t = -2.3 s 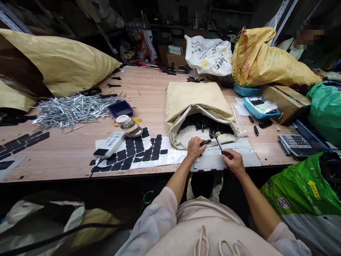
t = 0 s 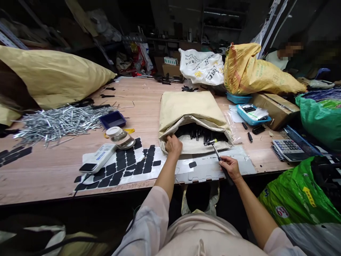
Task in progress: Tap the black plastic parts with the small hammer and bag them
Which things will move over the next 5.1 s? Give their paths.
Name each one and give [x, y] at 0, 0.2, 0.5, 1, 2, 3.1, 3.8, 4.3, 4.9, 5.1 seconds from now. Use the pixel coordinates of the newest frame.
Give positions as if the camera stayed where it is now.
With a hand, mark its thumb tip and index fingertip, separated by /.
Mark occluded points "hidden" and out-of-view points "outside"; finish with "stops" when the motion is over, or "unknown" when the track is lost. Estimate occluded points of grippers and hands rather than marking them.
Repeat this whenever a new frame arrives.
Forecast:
black plastic part: hidden hidden [182, 140] [197, 150] [201, 150] hidden hidden hidden hidden hidden
black plastic part: hidden hidden hidden hidden hidden hidden [188, 141] [200, 151] stops
left hand: [177, 140]/[175, 138] [177, 140]/[176, 140] [181, 144]/[180, 141] [196, 153]/[196, 151] [201, 153]/[201, 150] [207, 169]/[202, 171] [190, 143]/[188, 140] [200, 153]/[200, 150] stops

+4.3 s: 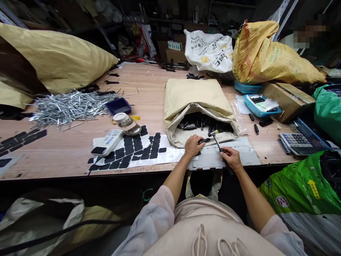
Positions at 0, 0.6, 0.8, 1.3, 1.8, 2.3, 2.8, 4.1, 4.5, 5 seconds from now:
black plastic part: hidden hidden hidden hidden hidden hidden [200, 134] [203, 140] [204, 141] [211, 175]
left hand: [204, 142]/[204, 140] [204, 142]/[204, 140] [204, 142]/[204, 140] [204, 142]/[204, 140] [208, 180]/[209, 177] [197, 137]/[197, 133] [201, 136]/[200, 134] [205, 143]/[205, 140] [204, 142]/[204, 140] [211, 179]/[212, 173]

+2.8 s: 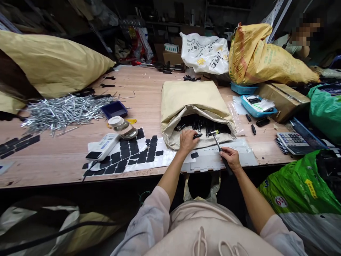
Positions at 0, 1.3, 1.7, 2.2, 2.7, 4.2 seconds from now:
black plastic part: [197, 136] [201, 142] [201, 142] [209, 177] hidden hidden
left hand: [198, 138]/[197, 136] [202, 145]/[203, 142] [202, 144]/[202, 142] [209, 181]/[210, 175] [187, 129]/[185, 127] [201, 143]/[202, 140]

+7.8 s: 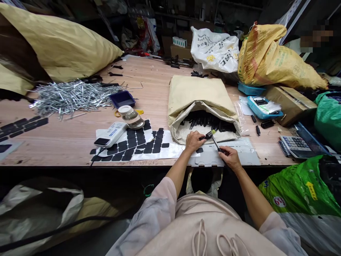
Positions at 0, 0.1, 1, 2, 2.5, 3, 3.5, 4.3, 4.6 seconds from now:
small hammer: [218, 147] [221, 146] [224, 146] [219, 147] [218, 145] [224, 142] [224, 142] [225, 142] [221, 144]
black plastic part: hidden hidden hidden [204, 137] [204, 137] [204, 137] [210, 164] hidden hidden
left hand: [205, 140]/[205, 137] [205, 140]/[205, 138] [212, 158]/[210, 153] [204, 139]/[204, 136] [205, 139]/[205, 136] [205, 140]/[205, 137] [215, 166]/[214, 163] [204, 138]/[204, 137] [206, 139]/[206, 136]
right hand: [219, 152]/[218, 149] [221, 150]/[220, 147] [224, 148]/[223, 146] [220, 152]/[219, 149] [220, 151]/[218, 148] [224, 146]/[223, 144] [224, 146]/[224, 144] [225, 146]/[224, 144] [221, 149]/[220, 146]

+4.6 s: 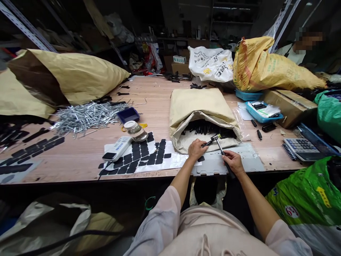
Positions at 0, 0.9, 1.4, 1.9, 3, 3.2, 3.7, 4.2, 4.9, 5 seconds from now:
black plastic part: hidden hidden hidden hidden hidden [187, 133] [206, 143] stops
left hand: [207, 146]/[207, 143] [206, 147]/[206, 143] [206, 146]/[206, 144] [209, 150]/[208, 148] [189, 128]/[185, 132] [189, 136]/[187, 138] [205, 145]/[204, 142] stops

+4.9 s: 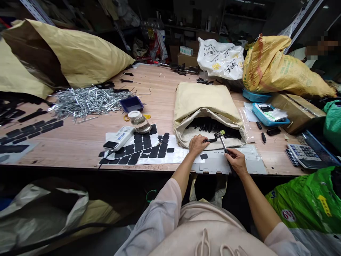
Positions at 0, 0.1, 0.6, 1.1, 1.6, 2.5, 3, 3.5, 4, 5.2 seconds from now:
small hammer: [225, 148] [229, 149] [233, 149] [233, 147] [232, 146] [224, 149] [224, 148] [237, 147] [235, 148] [225, 150]
black plastic part: [210, 141] [210, 141] [215, 177] [221, 148] [214, 138] [211, 141] [211, 140] [215, 147] hidden hidden
left hand: [209, 143]/[208, 141] [209, 143]/[208, 141] [217, 180]/[216, 176] [219, 148]/[218, 148] [214, 141]/[213, 139] [211, 142]/[212, 139] [211, 142]/[211, 140] [214, 150]/[214, 147] [217, 166]/[216, 165] [210, 143]/[209, 140]
right hand: [225, 154]/[224, 150] [228, 153]/[228, 148] [232, 150]/[232, 148] [232, 150]/[231, 148] [232, 150]/[231, 148] [225, 155]/[223, 151] [224, 154]/[223, 150] [236, 146]/[237, 146] [233, 148]/[234, 146] [226, 157]/[226, 148]

